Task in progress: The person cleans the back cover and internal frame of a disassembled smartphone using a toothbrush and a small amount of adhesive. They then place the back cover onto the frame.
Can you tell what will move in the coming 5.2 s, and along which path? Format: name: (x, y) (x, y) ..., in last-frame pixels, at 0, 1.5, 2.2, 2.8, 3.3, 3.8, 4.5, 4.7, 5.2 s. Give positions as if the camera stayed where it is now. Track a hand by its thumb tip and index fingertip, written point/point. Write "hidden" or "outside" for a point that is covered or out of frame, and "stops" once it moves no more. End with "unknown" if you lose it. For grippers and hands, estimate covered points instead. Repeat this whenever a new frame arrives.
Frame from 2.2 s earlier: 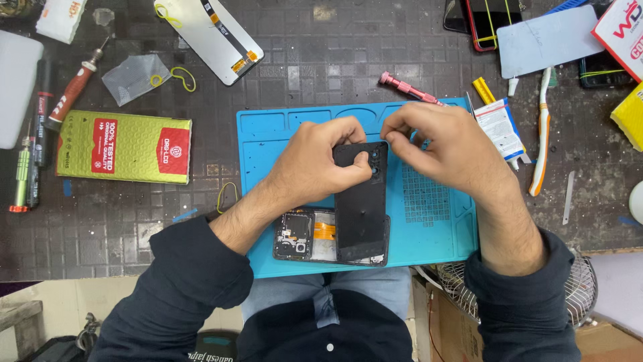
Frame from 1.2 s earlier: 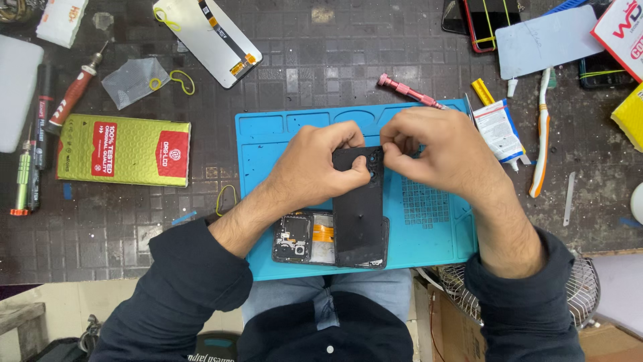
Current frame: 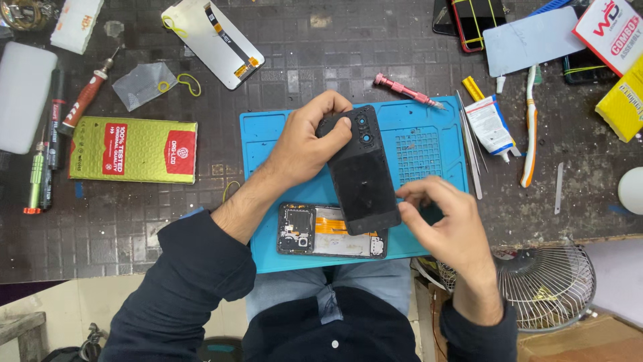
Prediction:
left hand: (349, 122)/(350, 122) (358, 136)/(352, 134) (359, 137)/(351, 130) (354, 132)/(348, 126) (356, 133)/(348, 127) (351, 130)/(346, 127) (356, 135)/(350, 128) (361, 135)/(352, 128) (362, 141)/(354, 133)
right hand: (404, 207)/(404, 194) (395, 210)/(400, 209) (396, 210)/(401, 210) (403, 202)/(405, 202) (408, 196)/(412, 197) (433, 215)/(426, 219) (398, 190)/(408, 181) (392, 193)/(404, 184) (399, 191)/(402, 184)

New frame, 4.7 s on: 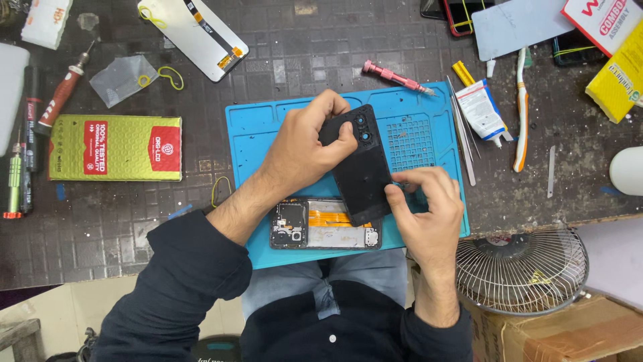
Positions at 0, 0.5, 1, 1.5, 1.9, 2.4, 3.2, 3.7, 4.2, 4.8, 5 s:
black phone back cover: (359, 165) (360, 169) (365, 171) (366, 170) (363, 164) (364, 152) (376, 146) (404, 173) (381, 185) (372, 151) (373, 152)
left hand: (353, 127)/(343, 121) (355, 134)/(345, 125) (357, 137)/(346, 129) (357, 136)/(345, 128) (354, 131)/(343, 123) (343, 118)/(337, 116) (339, 110)/(341, 112) (358, 171)/(376, 143) (363, 185)/(368, 171) (369, 149)/(370, 126) (364, 153)/(363, 131)
right hand: (386, 186)/(398, 176) (393, 183)/(397, 176) (406, 184)/(409, 180) (414, 195)/(417, 204) (423, 178)/(427, 174) (426, 188)/(417, 177) (412, 184)/(424, 185) (463, 176)/(468, 157) (407, 187)/(436, 149) (475, 181)/(486, 165) (519, 159)/(542, 141)

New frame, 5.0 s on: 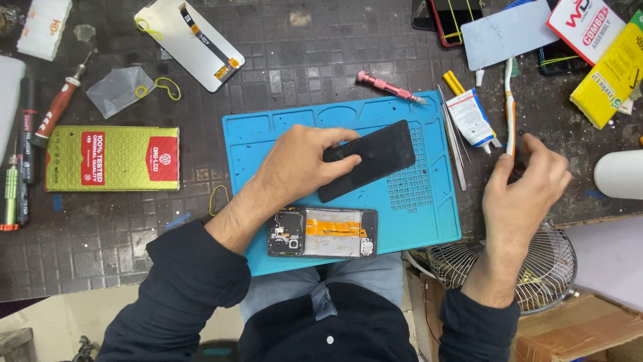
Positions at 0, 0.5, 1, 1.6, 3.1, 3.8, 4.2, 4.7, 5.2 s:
black phone back cover: (365, 161) (365, 158) (366, 160) (368, 160) (366, 154) (369, 153) (368, 152) (367, 150) (344, 98)
white and orange toothbrush: (510, 114) (437, 188) (413, 205) (413, 199) (409, 198) (386, 219) (392, 208) (405, 209) (373, 258)
left hand: (356, 161)/(355, 140) (358, 162)/(353, 135) (357, 164)/(350, 138) (359, 162)/(351, 138) (356, 153)/(341, 138) (357, 151)/(344, 136) (357, 150)/(341, 137) (356, 150)/(346, 134) (331, 113)/(323, 113)
right hand: (506, 164)/(527, 147) (449, 232)/(457, 195) (430, 254)/(426, 215) (428, 254)/(430, 213) (428, 254)/(424, 212) (416, 261)/(404, 221) (419, 256)/(410, 215) (431, 253)/(426, 216) (380, 295)/(387, 260)

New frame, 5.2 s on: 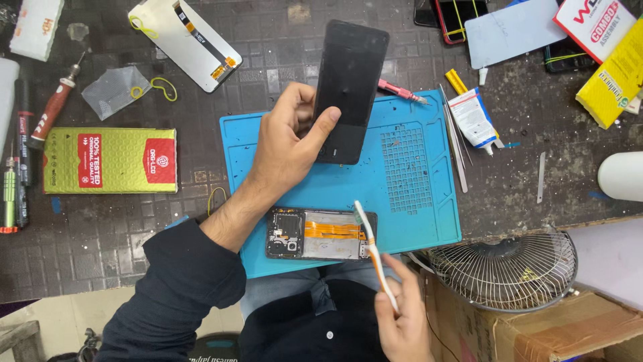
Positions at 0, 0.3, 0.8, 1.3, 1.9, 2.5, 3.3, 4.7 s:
black phone back cover: (348, 93) (344, 78) (367, 189) (378, 213) (380, 220) (336, 215) (338, 208) (340, 211)
white and orange toothbrush: (375, 255) (354, 220) (411, 205) (391, 211) (407, 185) (397, 164) (396, 234) (398, 227)
opened phone frame with orange flex cable: (321, 234) (321, 234) (321, 234) (321, 234) (290, 204) (280, 183) stops
left hand: (335, 109)/(326, 108) (328, 106)/(326, 100) (357, 210)/(350, 194) (355, 232)/(348, 212) (307, 219)/(310, 178) (321, 218)/(298, 196) (326, 219)/(307, 211) (325, 220)/(306, 213)
right hand: (381, 292)/(388, 257) (354, 267)/(360, 225) (401, 253)/(405, 215) (375, 241)/(377, 221) (410, 215)/(412, 203) (403, 214)/(418, 163) (408, 295)/(408, 244) (416, 286)/(403, 223)

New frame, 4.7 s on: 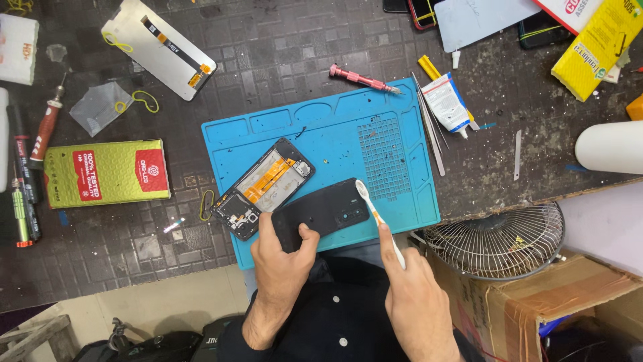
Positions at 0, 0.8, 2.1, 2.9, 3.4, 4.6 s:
black phone back cover: (320, 214) (318, 216) (318, 215) (317, 215) (316, 216) (355, 234)
white and orange toothbrush: (380, 222) (375, 220) (375, 219) (383, 227) (393, 226) (405, 215)
left hand: (306, 224)/(288, 219) (306, 226)/(288, 219) (306, 226)/(288, 220) (305, 226)/(288, 215) (303, 225)/(287, 214) (351, 239)/(337, 234)
right hand: (400, 277)/(383, 219) (397, 277)/(380, 216) (402, 280)/(384, 220) (411, 285)/(386, 223) (423, 277)/(396, 221) (420, 264)/(417, 219)

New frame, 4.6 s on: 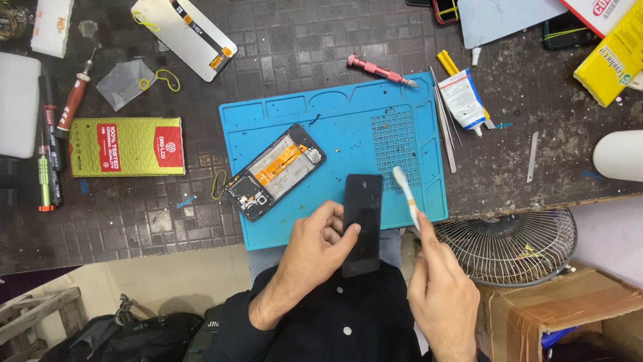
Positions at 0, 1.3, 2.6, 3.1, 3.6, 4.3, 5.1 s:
black phone back cover: (362, 224) (342, 203) stops
white and orange toothbrush: (413, 209) (382, 226) (382, 230) (389, 223) (386, 229) (399, 230) (399, 234)
left hand: (358, 228)/(344, 222) (340, 209)/(323, 213) (340, 210)/(322, 213) (341, 214)/(320, 215) (340, 212)/(320, 215) (340, 211)/(320, 214) (341, 213)/(322, 209)
right hand: (424, 259)/(425, 215) (400, 272)/(390, 227) (392, 277)/(387, 232) (381, 230)/(389, 209) (371, 231)/(366, 196) (378, 220)/(363, 179) (379, 224)/(365, 182)

